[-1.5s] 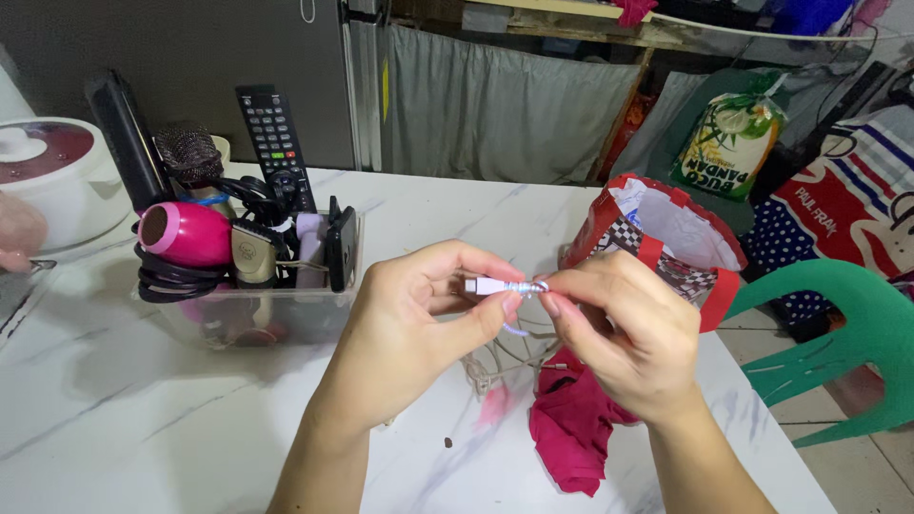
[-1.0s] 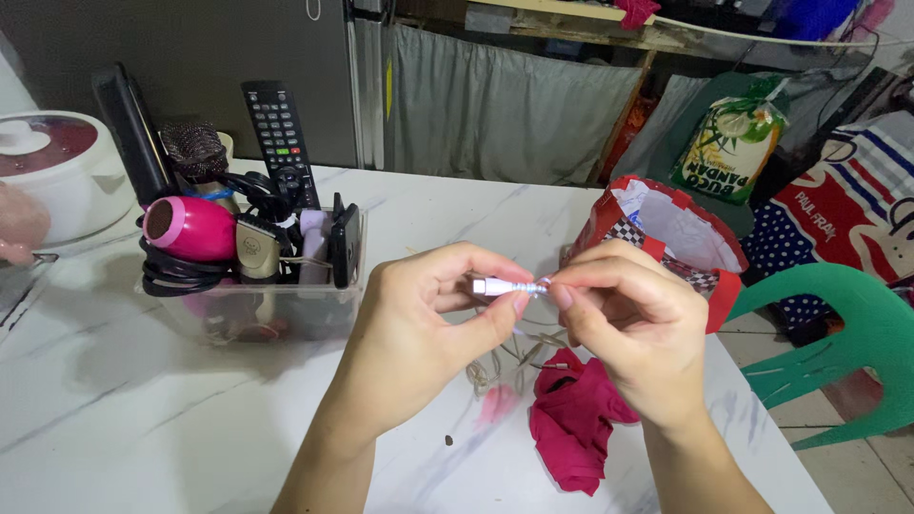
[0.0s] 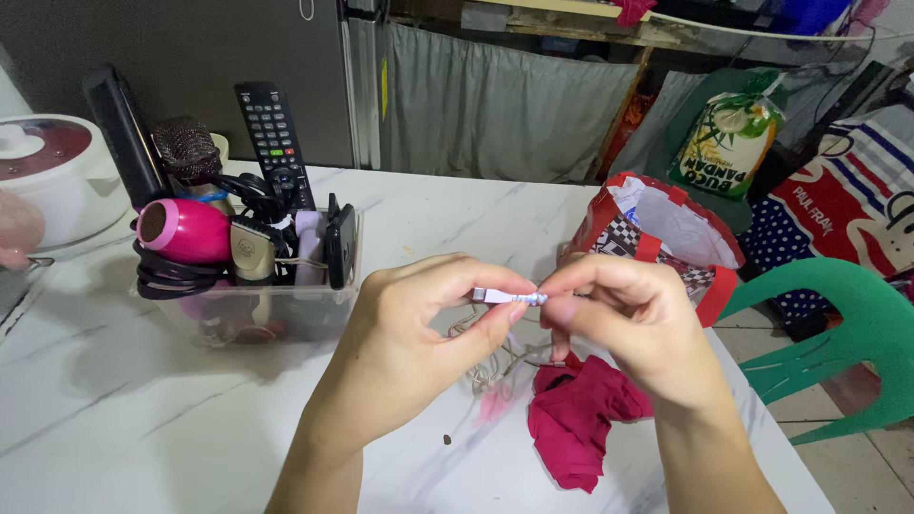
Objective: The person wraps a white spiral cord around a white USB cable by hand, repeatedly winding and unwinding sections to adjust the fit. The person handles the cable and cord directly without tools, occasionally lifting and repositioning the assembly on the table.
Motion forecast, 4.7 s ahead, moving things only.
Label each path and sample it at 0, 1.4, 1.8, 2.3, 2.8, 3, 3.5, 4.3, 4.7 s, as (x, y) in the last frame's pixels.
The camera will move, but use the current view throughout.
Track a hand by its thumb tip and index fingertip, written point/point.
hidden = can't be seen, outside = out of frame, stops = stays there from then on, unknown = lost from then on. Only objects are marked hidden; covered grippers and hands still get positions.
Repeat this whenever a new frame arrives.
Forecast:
white USB cable: (496, 296) (470, 328) (469, 302) (463, 322) (467, 317) (474, 317) (514, 365) (479, 351) (495, 365)
white spiral cord: (530, 300) (498, 335) (464, 341) (491, 333) (492, 388) (491, 343) (506, 352) (499, 381) (503, 368)
left hand: (517, 309)/(521, 285) (479, 355)/(473, 300) (480, 344)/(469, 332) (485, 356)/(497, 372) (476, 339)/(476, 379) (481, 350)/(484, 381) (481, 360)/(501, 355) (498, 359)/(491, 336) (494, 384)/(502, 367)
right hand: (557, 312)/(548, 303) (522, 338)/(510, 336) (519, 313)/(506, 322) (507, 348)/(510, 331) (505, 368)/(512, 355) (521, 360)/(509, 354) (537, 339)/(534, 331) (545, 359)/(528, 340) (526, 345)/(516, 339)

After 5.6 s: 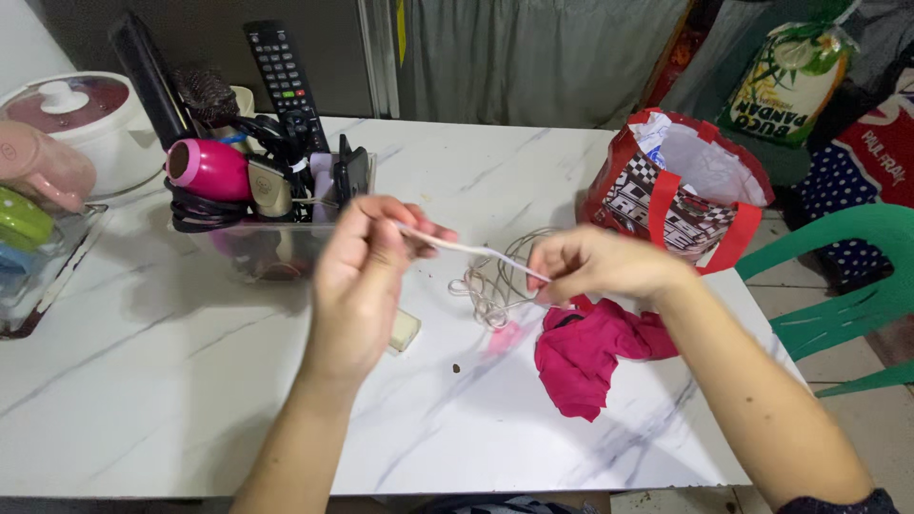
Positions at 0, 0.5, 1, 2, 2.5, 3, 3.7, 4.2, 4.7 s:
white USB cable: (436, 243) (429, 223) (439, 243) (438, 261) (518, 245) (504, 257) (503, 205) (492, 266) (513, 248)
white spiral cord: (511, 266) (526, 192) (519, 286) (494, 302) (518, 131) (411, 87) (467, 269) (454, 310) (533, 95)
left hand: (393, 222)/(414, 222) (310, 176)/(323, 180) (387, 187)/(395, 185) (387, 182)/(396, 182) (481, 222)/(490, 224) (477, 237)/(482, 240) (466, 169)/(476, 175) (452, 184)/(455, 187) (482, 224)/(488, 228)
right hand: (551, 300)/(540, 290) (624, 191)/(602, 206) (560, 275)/(547, 256) (568, 248)/(576, 254) unknown

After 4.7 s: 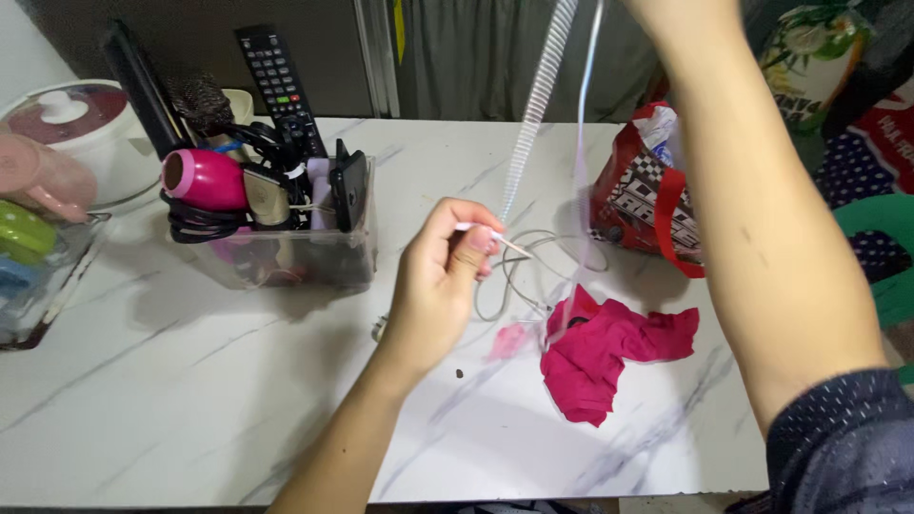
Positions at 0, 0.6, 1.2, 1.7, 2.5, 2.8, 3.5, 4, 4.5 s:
white USB cable: (520, 253) (509, 270) (501, 266) (499, 258) (480, 268) (475, 270) (490, 269) (489, 261) (476, 287)
white spiral cord: (540, 93) (474, 236) (471, 252) (477, 311) (476, 310) (481, 307) (478, 314) stops
left hand: (486, 228)/(494, 232) (479, 247)/(487, 251) (460, 243)/(465, 248) (475, 255)/(482, 255) (483, 263)/(485, 257) (486, 270)/(481, 260) (481, 267)/(476, 261) (474, 282)/(482, 261) (463, 295)/(467, 281)

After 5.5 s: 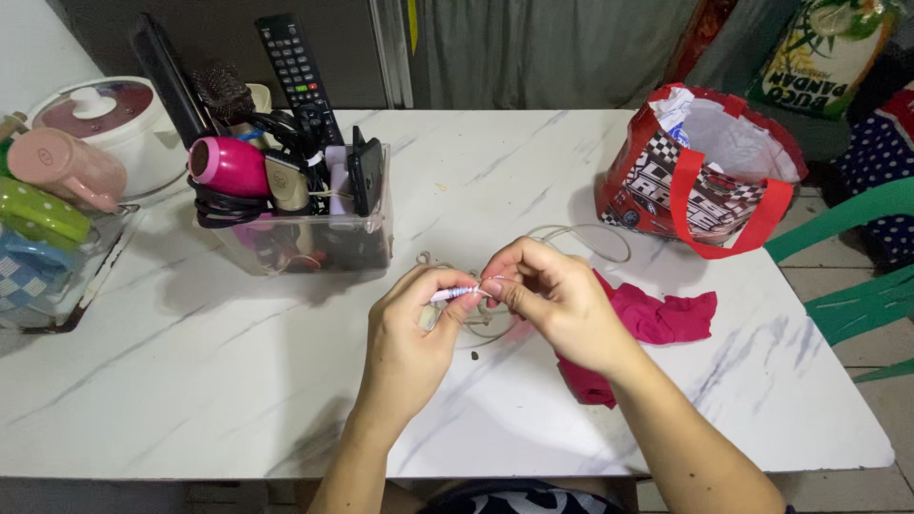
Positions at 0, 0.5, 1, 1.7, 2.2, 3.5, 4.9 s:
white USB cable: (468, 291) (474, 296) (468, 254) (512, 248) (499, 297) (477, 261) (493, 276)
white spiral cord: (478, 306) (488, 315) (476, 294) (463, 265) (618, 267) (486, 304) (484, 322)
left hand: (475, 294)/(467, 286) (472, 296)/(469, 285) (446, 260)/(438, 254) (458, 217)/(449, 215) (422, 231)/(411, 229) (470, 264)/(471, 254) (468, 265)/(463, 253)
right hand: (492, 286)/(489, 284) (486, 295)/(481, 298) (515, 258)/(506, 233) (447, 321)/(441, 284) (595, 251)/(583, 239) (502, 275)/(501, 267) (518, 308)/(505, 293)

